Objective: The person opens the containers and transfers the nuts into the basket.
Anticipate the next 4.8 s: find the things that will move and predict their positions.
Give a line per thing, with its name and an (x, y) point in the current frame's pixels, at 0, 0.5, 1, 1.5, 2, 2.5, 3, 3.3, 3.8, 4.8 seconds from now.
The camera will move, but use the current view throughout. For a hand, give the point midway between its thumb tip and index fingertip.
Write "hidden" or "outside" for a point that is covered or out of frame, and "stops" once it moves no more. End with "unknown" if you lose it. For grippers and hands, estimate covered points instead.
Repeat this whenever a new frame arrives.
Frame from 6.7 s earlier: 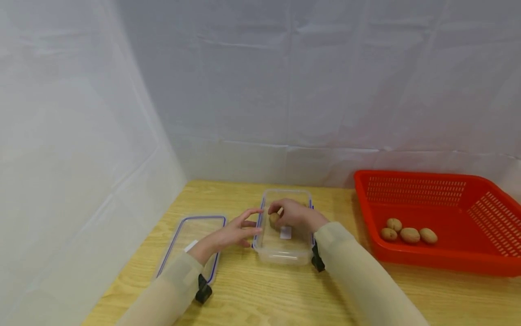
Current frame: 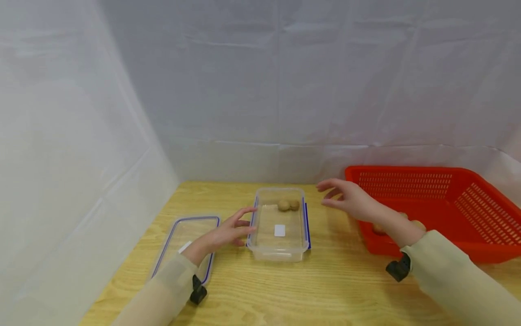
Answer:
walnut: (283, 206) (283, 206) (283, 206) (283, 206) (283, 205) (278, 212) (273, 222) (274, 225) (274, 222) (298, 212)
right hand: (311, 196) (293, 195) (277, 202) (275, 202) (273, 202) (272, 210) (266, 221) (266, 224) (265, 222) (288, 212)

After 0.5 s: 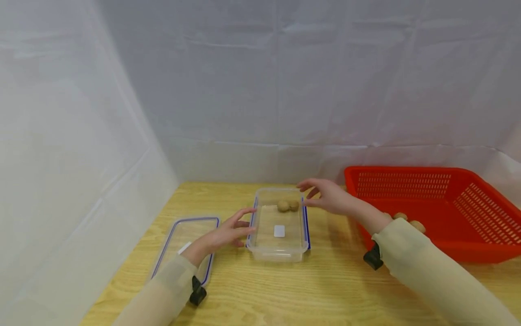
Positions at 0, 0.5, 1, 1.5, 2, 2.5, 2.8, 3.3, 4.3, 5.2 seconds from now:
walnut: (283, 206) (283, 206) (283, 206) (282, 205) (278, 213) (273, 223) (274, 226) (274, 222) (297, 212) (369, 210)
right hand: (292, 195) (277, 203) (274, 203) (273, 203) (271, 211) (266, 222) (266, 225) (265, 223) (288, 213) (356, 211)

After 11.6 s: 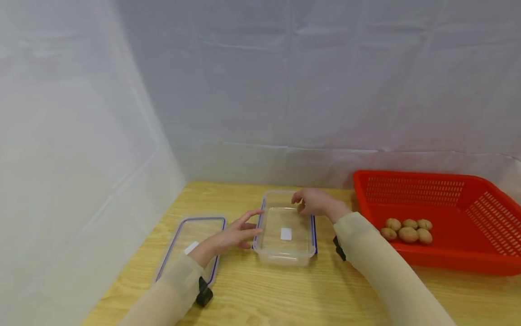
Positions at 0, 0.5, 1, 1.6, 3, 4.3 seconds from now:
walnut: (300, 208) (301, 207) (300, 206) (296, 214) (287, 221) (291, 212)
right hand: (290, 207) (290, 206) (291, 207) (286, 210) (279, 221) (282, 212)

